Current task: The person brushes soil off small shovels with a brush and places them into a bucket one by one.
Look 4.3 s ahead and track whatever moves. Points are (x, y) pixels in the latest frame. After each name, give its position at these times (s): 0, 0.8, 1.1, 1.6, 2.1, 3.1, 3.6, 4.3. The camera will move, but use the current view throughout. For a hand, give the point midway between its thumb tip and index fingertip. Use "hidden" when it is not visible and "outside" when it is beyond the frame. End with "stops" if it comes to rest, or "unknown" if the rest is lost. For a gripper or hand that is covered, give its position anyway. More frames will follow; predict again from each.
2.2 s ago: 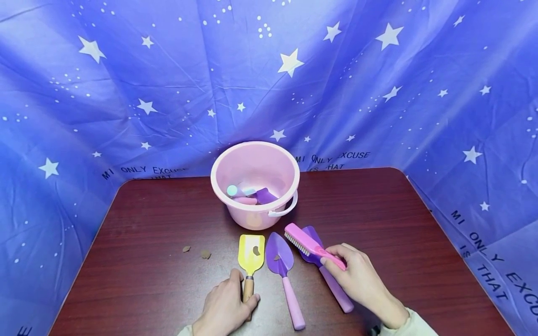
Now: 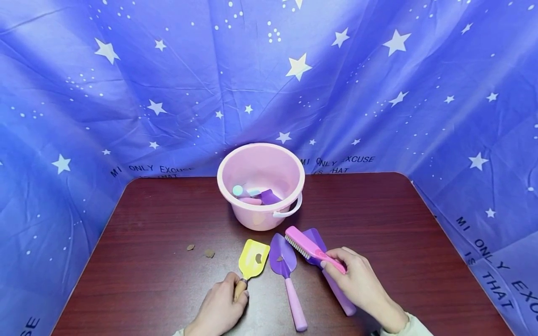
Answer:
yellow shovel with wooden handle: (251, 266) (243, 264) (240, 264) (236, 264) (234, 268) (235, 258) (228, 273) (226, 274)
pink brush: (313, 248) (300, 249) (291, 248) (273, 253) (256, 260) (243, 271) (245, 267) (243, 264)
left hand: (251, 291) (241, 291) (236, 290) (231, 290) (230, 292) (227, 293) (224, 298) (221, 301)
right hand: (331, 262) (318, 261) (308, 261) (291, 266) (273, 273) (262, 284) (263, 281) (261, 278)

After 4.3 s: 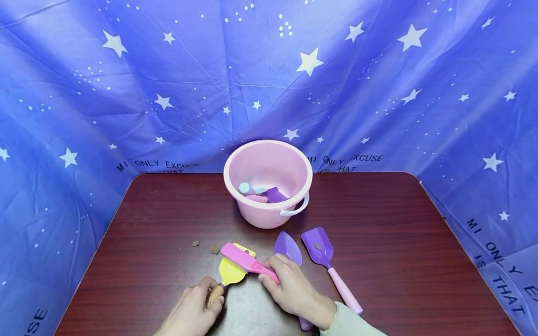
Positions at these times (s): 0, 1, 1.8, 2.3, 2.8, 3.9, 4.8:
pink brush: (249, 262) (246, 267) (253, 256) (258, 246) (242, 271) (257, 251) (262, 254)
right hand: (267, 277) (266, 280) (271, 269) (274, 259) (263, 284) (276, 265) (278, 264)

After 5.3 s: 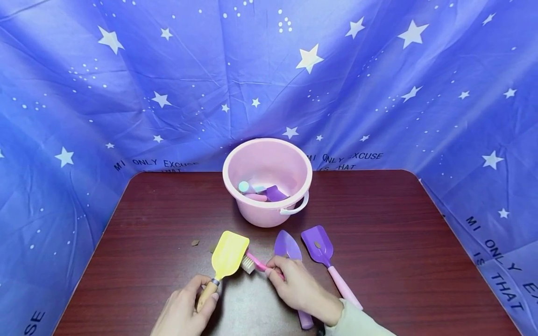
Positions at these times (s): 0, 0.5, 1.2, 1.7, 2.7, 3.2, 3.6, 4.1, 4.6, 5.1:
yellow shovel with wooden handle: (226, 261) (228, 262) (230, 269) (226, 268) (229, 264) (232, 267) (233, 269) (231, 271) (224, 266) (215, 251)
pink brush: (257, 263) (254, 273) (261, 257) (266, 251) (256, 271) (263, 257) (265, 252) (271, 249) (280, 247) (288, 246)
left hand: (223, 292) (225, 293) (224, 303) (221, 300) (226, 297) (226, 302) (226, 304) (223, 304) (218, 297) (208, 283)
right hand: (272, 273) (267, 281) (278, 267) (283, 263) (270, 279) (278, 267) (283, 264) (291, 262) (300, 262) (309, 261)

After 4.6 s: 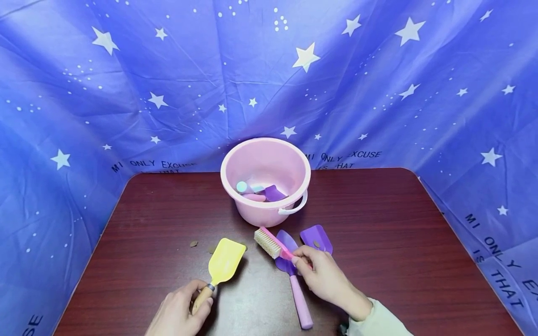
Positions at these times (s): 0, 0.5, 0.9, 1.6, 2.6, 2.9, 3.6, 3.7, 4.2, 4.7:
yellow shovel with wooden handle: (223, 267) (214, 252) (197, 234) (196, 213) (217, 188) (223, 182) (246, 180) (251, 180) (266, 183) (270, 187)
pink brush: (279, 247) (287, 246) (294, 244) (303, 244) (312, 243) (313, 244) (315, 244) (315, 244) (314, 244) hidden
left hand: (217, 298) (206, 284) (190, 268) (186, 246) (198, 214) (203, 206) (232, 193) (233, 192) (254, 186) (264, 190)
right hand: (299, 262) (308, 260) (315, 260) (326, 258) (332, 255) stops

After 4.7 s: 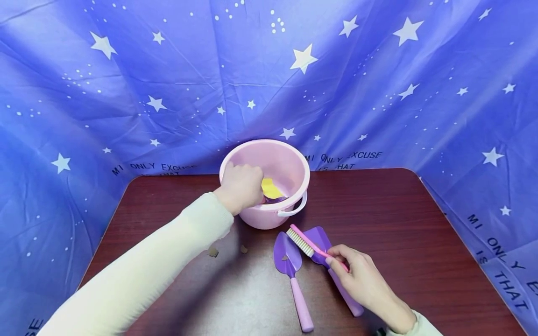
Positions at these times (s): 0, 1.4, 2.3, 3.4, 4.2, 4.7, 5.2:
left hand: (264, 192) (262, 191) (245, 195) (256, 258) (278, 288) (283, 300) (299, 310)

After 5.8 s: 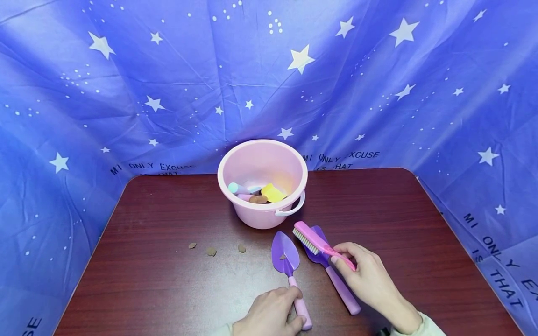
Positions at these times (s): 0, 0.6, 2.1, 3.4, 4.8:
purple pointed trowel: (288, 269) (288, 269) (284, 269) (274, 272) (259, 275)
left hand: (309, 312) (315, 313) (286, 301) (267, 298) (250, 297)

